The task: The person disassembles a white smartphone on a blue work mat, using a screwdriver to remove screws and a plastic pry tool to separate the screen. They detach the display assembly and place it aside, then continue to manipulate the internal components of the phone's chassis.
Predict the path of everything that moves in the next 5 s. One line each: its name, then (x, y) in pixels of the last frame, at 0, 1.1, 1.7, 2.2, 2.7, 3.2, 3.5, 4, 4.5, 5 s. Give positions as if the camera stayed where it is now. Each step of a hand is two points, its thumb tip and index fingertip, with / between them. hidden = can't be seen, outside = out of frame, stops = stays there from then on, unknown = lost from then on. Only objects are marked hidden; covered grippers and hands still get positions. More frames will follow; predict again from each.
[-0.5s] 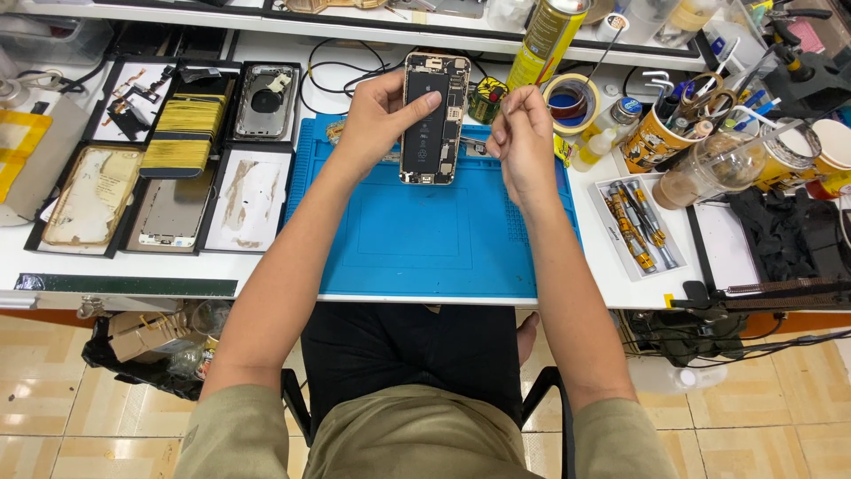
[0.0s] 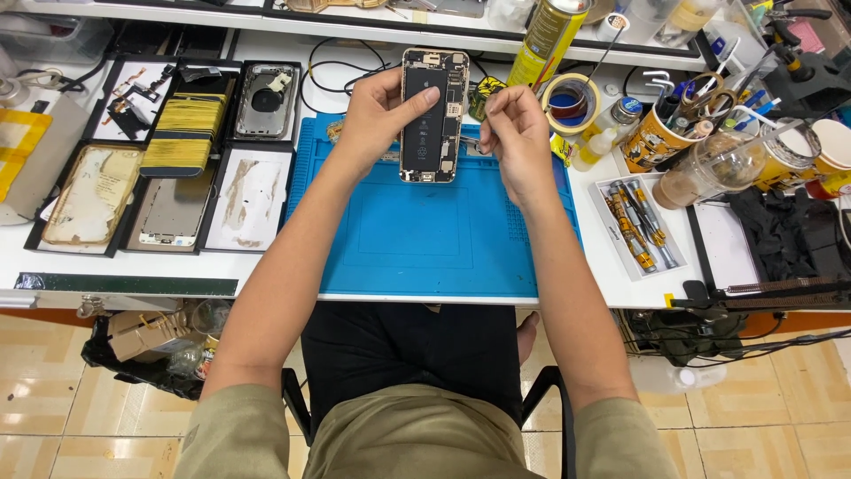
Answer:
opened gold smartphone chassis: (433, 116) (431, 114) (430, 114) (430, 114) (430, 113) (428, 112) (428, 111) (347, 110) stops
left hand: (433, 93)/(437, 84) (431, 92)/(435, 87) (430, 92)/(434, 87) (430, 91)/(434, 86) (431, 91)/(432, 88) (428, 89)/(432, 82) (427, 86)/(431, 79) (351, 63)/(374, 89) (365, 71)/(370, 100) (360, 70)/(361, 103)
right hand: (488, 106)/(494, 110) (504, 118)/(513, 123) (501, 119)/(512, 124) (502, 118)/(513, 123) (496, 117)/(507, 126) (491, 116)/(500, 125) (490, 120)/(497, 127) (482, 126)/(483, 133) (499, 122)/(503, 128) (492, 123)/(498, 131)

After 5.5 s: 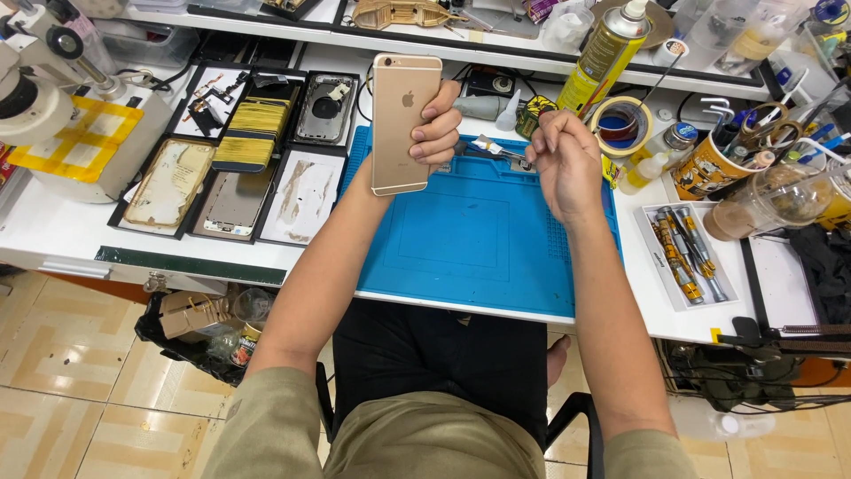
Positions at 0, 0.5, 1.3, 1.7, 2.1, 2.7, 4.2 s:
opened gold smartphone chassis: (406, 124) (468, 135) (480, 118) (480, 116) (466, 116) (475, 119) (275, 242)
left hand: (427, 87)/(424, 116) (469, 87)/(480, 111) (482, 101)/(479, 95) (474, 101)/(479, 88) (465, 88)/(472, 85) (477, 103)/(477, 89) (273, 243)/(244, 206)
right hand: (545, 145)/(555, 149) (548, 130)/(551, 144) (541, 124)/(548, 145) (538, 135)/(545, 145) (547, 137)/(552, 145) (528, 128)/(534, 117) (511, 142)/(511, 131)

